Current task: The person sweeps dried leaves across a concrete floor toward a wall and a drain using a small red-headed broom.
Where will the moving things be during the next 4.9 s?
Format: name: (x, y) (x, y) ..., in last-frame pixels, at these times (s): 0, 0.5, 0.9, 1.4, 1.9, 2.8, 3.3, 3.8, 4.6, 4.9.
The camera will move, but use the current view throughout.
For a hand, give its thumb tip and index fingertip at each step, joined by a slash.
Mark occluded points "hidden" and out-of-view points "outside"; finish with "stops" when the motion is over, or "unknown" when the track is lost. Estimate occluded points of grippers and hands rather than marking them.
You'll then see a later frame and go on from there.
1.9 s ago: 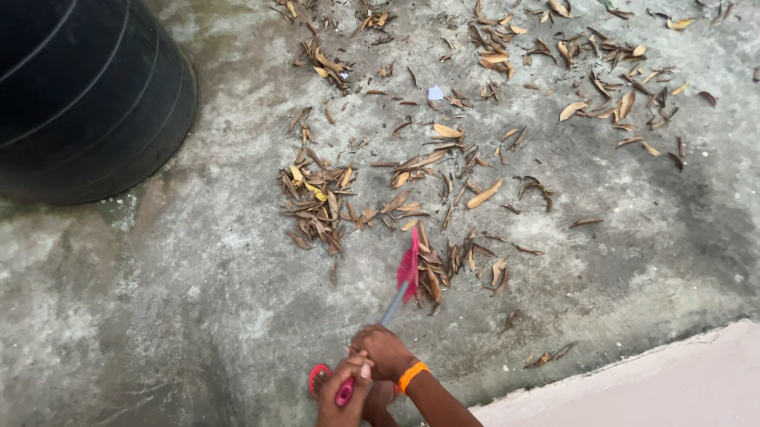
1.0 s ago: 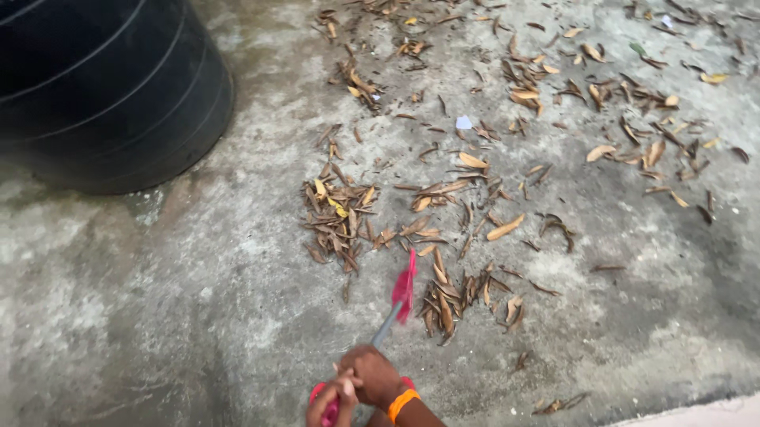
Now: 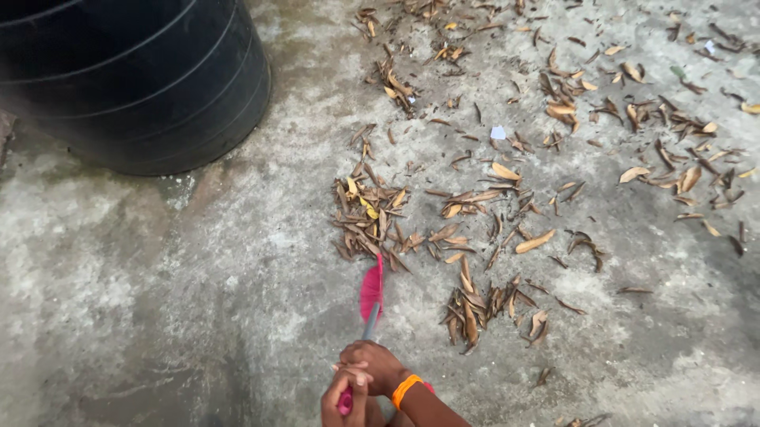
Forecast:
pink-red broom with grey handle: (372, 320) (346, 300) (394, 289) (370, 243) (405, 244) (412, 236) (374, 233) (349, 193) (326, 198) (337, 230)
large pile of dried brown and yellow leaves: (368, 216) (369, 214) (375, 207) (382, 197) (397, 196) (407, 197) (404, 197) (394, 196) (392, 187) (391, 193)
left hand: (361, 377)/(364, 385) (324, 345)/(328, 358) (379, 340)/(382, 343) (349, 273)/(357, 284) (405, 283)/(407, 286) (405, 283)/(407, 286) (374, 264)/(375, 274) (348, 182)/(351, 202) (330, 211)/(323, 234) (337, 243)/(338, 259)
right hand: (340, 377)/(349, 371) (308, 353)/(315, 344) (367, 354)/(370, 347) (332, 300)/(328, 288) (378, 291)/(388, 291) (381, 288)/(383, 283) (354, 281)/(354, 275) (330, 227)/(335, 224) (308, 246)/(321, 244) (329, 276)/(330, 268)

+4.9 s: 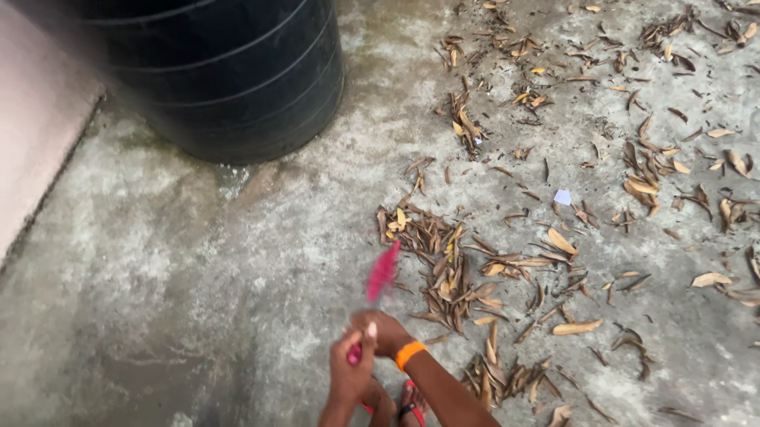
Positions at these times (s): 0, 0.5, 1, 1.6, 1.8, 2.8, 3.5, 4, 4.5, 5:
pink-red broom with grey handle: (374, 302) (379, 273) (415, 281) (362, 255) (388, 267) (420, 266) (423, 258) (397, 233) (431, 245) (391, 226)
large pile of dried brown and yellow leaves: (437, 259) (437, 257) (451, 247) (453, 239) (451, 242) (460, 244) (464, 241) (469, 238) (473, 236) (455, 259)
left hand: (372, 329)/(369, 344) (370, 297)/(363, 314) (394, 316)/(396, 327) (383, 289)/(377, 303) (384, 300)/(383, 316) (416, 291)/(413, 306) (410, 286)/(410, 298) (414, 257)/(401, 277) (416, 261)/(412, 280) (393, 244)/(389, 259)
right hand: (354, 344)/(357, 334) (347, 315)/(346, 303) (383, 327)/(384, 321) (346, 304)/(354, 299) (368, 315)/(369, 307) (391, 304)/(394, 299) (395, 301)/(396, 297) (382, 280)/(387, 270) (392, 277)/(397, 272) (370, 269)/(371, 264)

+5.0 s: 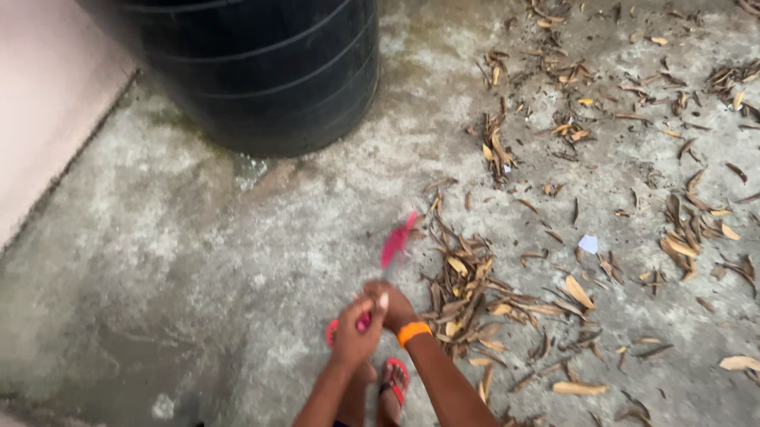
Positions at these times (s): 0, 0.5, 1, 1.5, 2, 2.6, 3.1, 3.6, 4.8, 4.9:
pink-red broom with grey handle: (388, 270) (348, 247) (371, 259) (305, 225) (330, 235) (288, 215) (298, 195) (341, 241) (407, 237) (404, 228)
large pile of dried brown and yellow leaves: (465, 294) (465, 294) (465, 294) (465, 294) (465, 294) (465, 294) (465, 294) (465, 294) (467, 245) (469, 239)
left hand: (384, 298)/(378, 312) (325, 274)/(321, 290) (338, 276)/(334, 290) (321, 257)/(306, 272) (302, 254)/(291, 274) (277, 235)/(270, 251) (270, 213)/(263, 232) (328, 270)/(326, 283) (355, 243)/(358, 258) (352, 232)/(355, 251)
right hand: (360, 308)/(362, 303) (313, 277)/(309, 265) (335, 292)/(339, 286) (291, 260)/(302, 263) (291, 270)/(298, 264) (266, 256)/(269, 252) (260, 221)/(277, 227) (310, 277)/(320, 276) (351, 260)/(357, 255) (346, 247)/(356, 245)

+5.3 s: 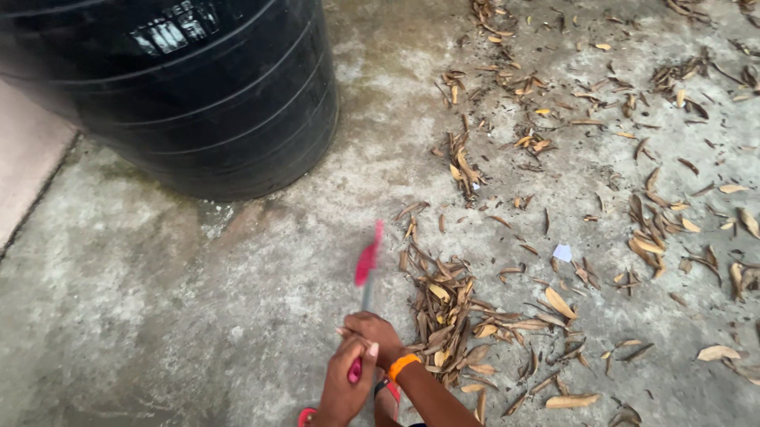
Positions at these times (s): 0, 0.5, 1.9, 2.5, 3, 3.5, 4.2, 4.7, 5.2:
pink-red broom with grey handle: (367, 292) (405, 279) (439, 293) (401, 248) (411, 226) (389, 183) (410, 137) (447, 147) (456, 169)
large pile of dried brown and yellow leaves: (444, 314) (458, 309) (474, 304) (455, 312) stops
left hand: (373, 347)/(368, 352) (382, 306)/(375, 322) (423, 332)/(420, 338) (398, 292)/(393, 295) (376, 241)/(375, 246) (394, 200)/(385, 208) (444, 148)/(428, 157) (446, 129)/(437, 149) (462, 174)/(450, 185)
right hand: (341, 333)/(353, 334) (358, 313)/(361, 301) (400, 329)/(408, 324) (369, 281)/(382, 279) (364, 247)/(372, 241) (364, 218)/(374, 219) (402, 169)/(404, 170) (411, 167)/(416, 167) (429, 202)/(433, 198)

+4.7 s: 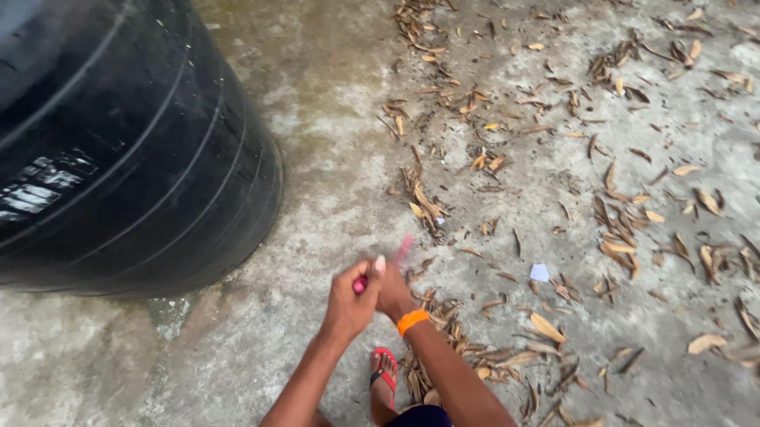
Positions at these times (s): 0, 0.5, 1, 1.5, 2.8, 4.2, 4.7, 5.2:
pink-red broom with grey handle: (389, 263) (406, 279) (398, 246) (417, 283) (397, 249) (394, 194) (384, 156) (433, 162)
small cluster of dried brown leaves: (423, 204) (423, 204) (423, 204) (423, 204) (423, 204) (415, 142) (424, 125) (461, 135)
left hand: (380, 266)/(375, 289) (411, 306)/(400, 320) (416, 283)/(399, 294) (393, 312)/(391, 323) (415, 292)/(397, 302) (400, 200)/(384, 215) (411, 160)/(394, 176) (427, 158)/(425, 176)
right hand: (357, 281)/(362, 277) (385, 309)/(390, 304) (376, 273)/(384, 274) (377, 313)/(383, 305) (372, 281)/(381, 281) (375, 231)/(379, 227) (374, 190)/(382, 192) (401, 191)/(407, 185)

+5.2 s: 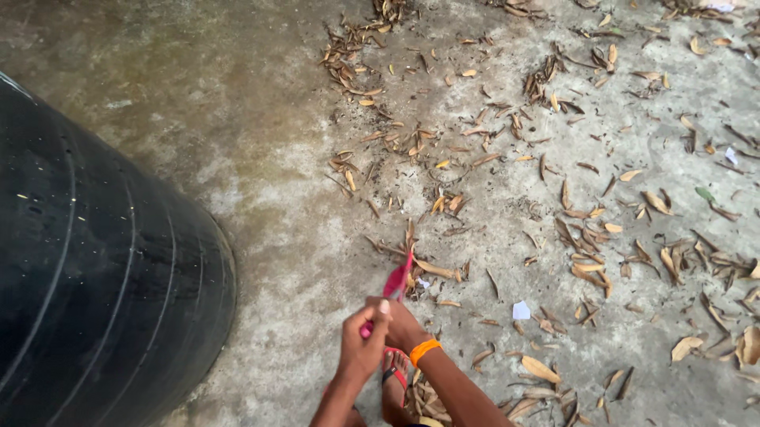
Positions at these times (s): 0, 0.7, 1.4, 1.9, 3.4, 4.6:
pink-red broom with grey handle: (393, 294) (398, 289) (391, 289) (385, 253) (380, 259) (354, 257)
small cluster of dried brown leaves: (418, 263) (426, 267) (428, 263) (444, 265) (439, 255) (439, 255)
left hand: (386, 307)/(387, 326) (394, 316)/(389, 329) (396, 320)/(396, 331) (399, 285)/(383, 305) (378, 273)/(373, 294) (385, 287)/(375, 308)
right hand: (364, 326)/(370, 316) (370, 329)/(379, 318) (372, 330)/(379, 322) (363, 293)/(372, 289) (344, 282)/(358, 287) (340, 291)/(357, 292)

